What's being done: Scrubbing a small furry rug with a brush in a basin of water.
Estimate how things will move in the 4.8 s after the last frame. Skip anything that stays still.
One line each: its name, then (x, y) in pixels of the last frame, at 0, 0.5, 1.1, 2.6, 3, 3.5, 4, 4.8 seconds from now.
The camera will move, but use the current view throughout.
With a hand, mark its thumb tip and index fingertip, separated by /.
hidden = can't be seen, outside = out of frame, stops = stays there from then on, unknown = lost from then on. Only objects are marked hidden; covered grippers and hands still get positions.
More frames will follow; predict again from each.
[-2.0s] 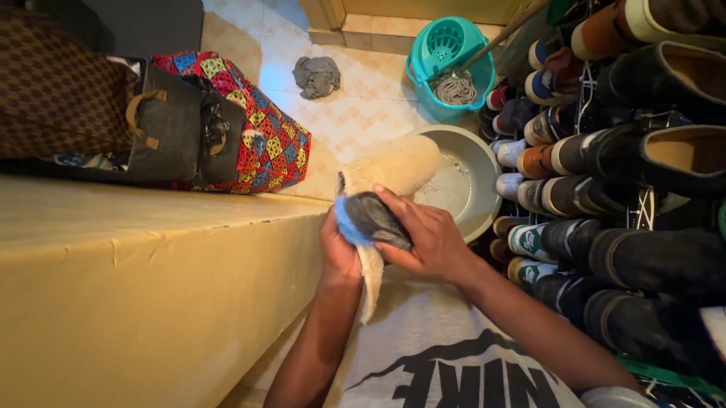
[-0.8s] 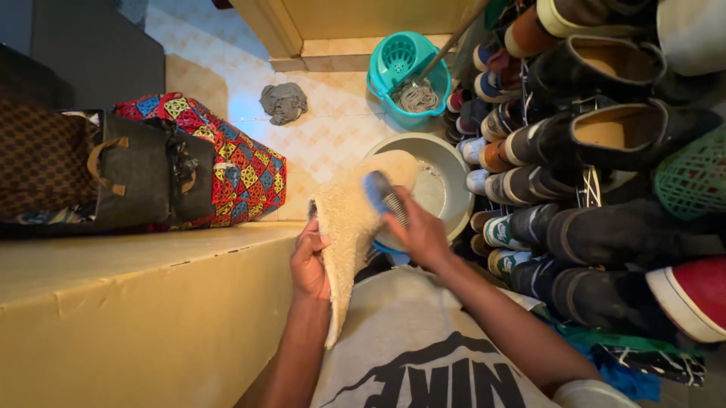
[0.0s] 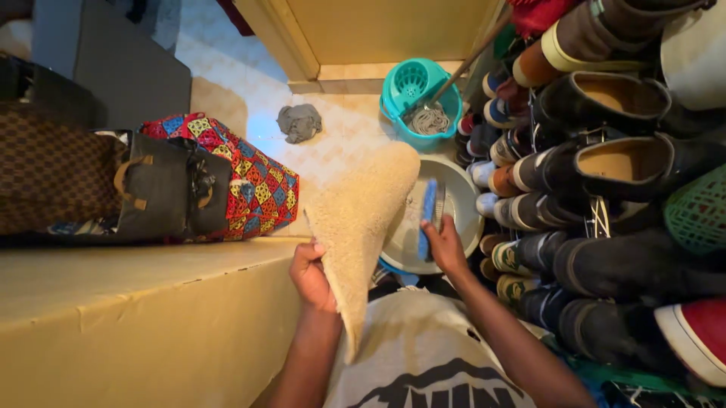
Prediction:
small cream furry rug: (357, 215) (361, 227) (356, 230) (352, 252) (355, 260) (358, 255) (352, 239) (335, 248)
blue and black scrub brush: (429, 218) (425, 231) (414, 218) (441, 198) (453, 198) (452, 195) (425, 195) (351, 241)
left hand: (316, 248)/(335, 213) (327, 247)/(339, 209) (333, 270)/(340, 238) (317, 271)/(329, 290) (317, 262)/(337, 254) (312, 254)/(324, 274) (333, 262)/(333, 278) (332, 256)/(335, 274)
right hand: (419, 222)/(429, 217) (421, 231)/(436, 232) (413, 230)/(425, 220) (448, 197)/(440, 193) (457, 197)/(449, 193) (455, 193)/(448, 189) (419, 204)/(421, 194) (357, 260)/(356, 220)

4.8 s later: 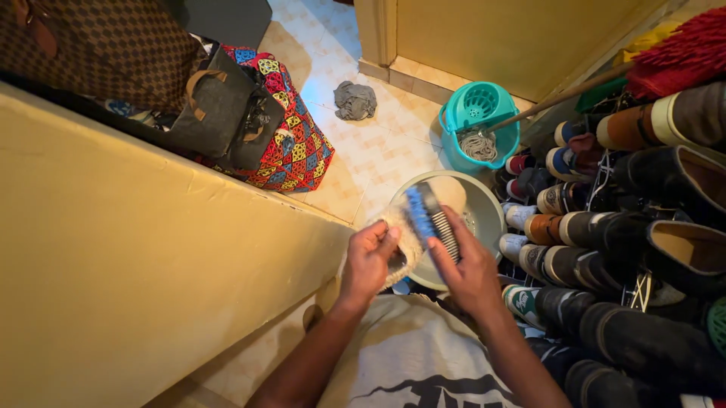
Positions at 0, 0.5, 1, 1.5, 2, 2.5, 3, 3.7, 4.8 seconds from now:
small cream furry rug: (403, 224) (409, 215) (410, 221) (416, 199) (411, 214) (426, 204) (413, 223) (409, 222) (415, 230)
blue and black scrub brush: (431, 222) (437, 211) (455, 217) (437, 233) (470, 209) (418, 239) (440, 227) (439, 222) (422, 229)
left hand: (397, 230)/(393, 248) (400, 233)/(398, 246) (394, 228)/(394, 242) (397, 223)/(405, 231) (393, 226)/(395, 234) (394, 230)/(399, 232) (396, 231)/(390, 238) (388, 228)/(383, 237) (392, 233)/(385, 241)
right hand: (430, 242)/(444, 204) (435, 228)/(450, 193) (455, 239)/(471, 203) (442, 255)/(452, 215) (466, 235)/(483, 203) (433, 253)/(444, 217) (439, 240)/(455, 212) stops

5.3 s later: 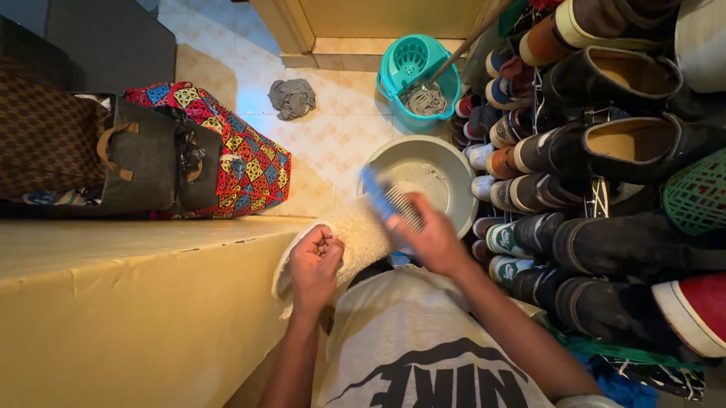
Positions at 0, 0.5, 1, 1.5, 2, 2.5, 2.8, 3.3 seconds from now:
small cream furry rug: (357, 232) (355, 218) (351, 206) (354, 206) (362, 214) (364, 222) (362, 221) (364, 212)
blue and black scrub brush: (390, 206) (417, 188) (421, 192) (432, 197) (423, 197) (403, 198) (431, 189) (452, 216)
left hand: (340, 241)/(334, 251) (329, 232)/(326, 236) (321, 228)/(320, 236) (319, 231)/(315, 238) (340, 241)/(335, 247) (338, 244)/(331, 248) (327, 242)/(323, 248) (325, 239)/(319, 246)
right hand: (390, 220)/(400, 199) (413, 202)/(423, 194) (418, 203)/(431, 192) (428, 200)/(445, 198) (424, 211)/(440, 208) (403, 217)/(416, 202) (430, 197)/(439, 195) (448, 226)/(461, 237)

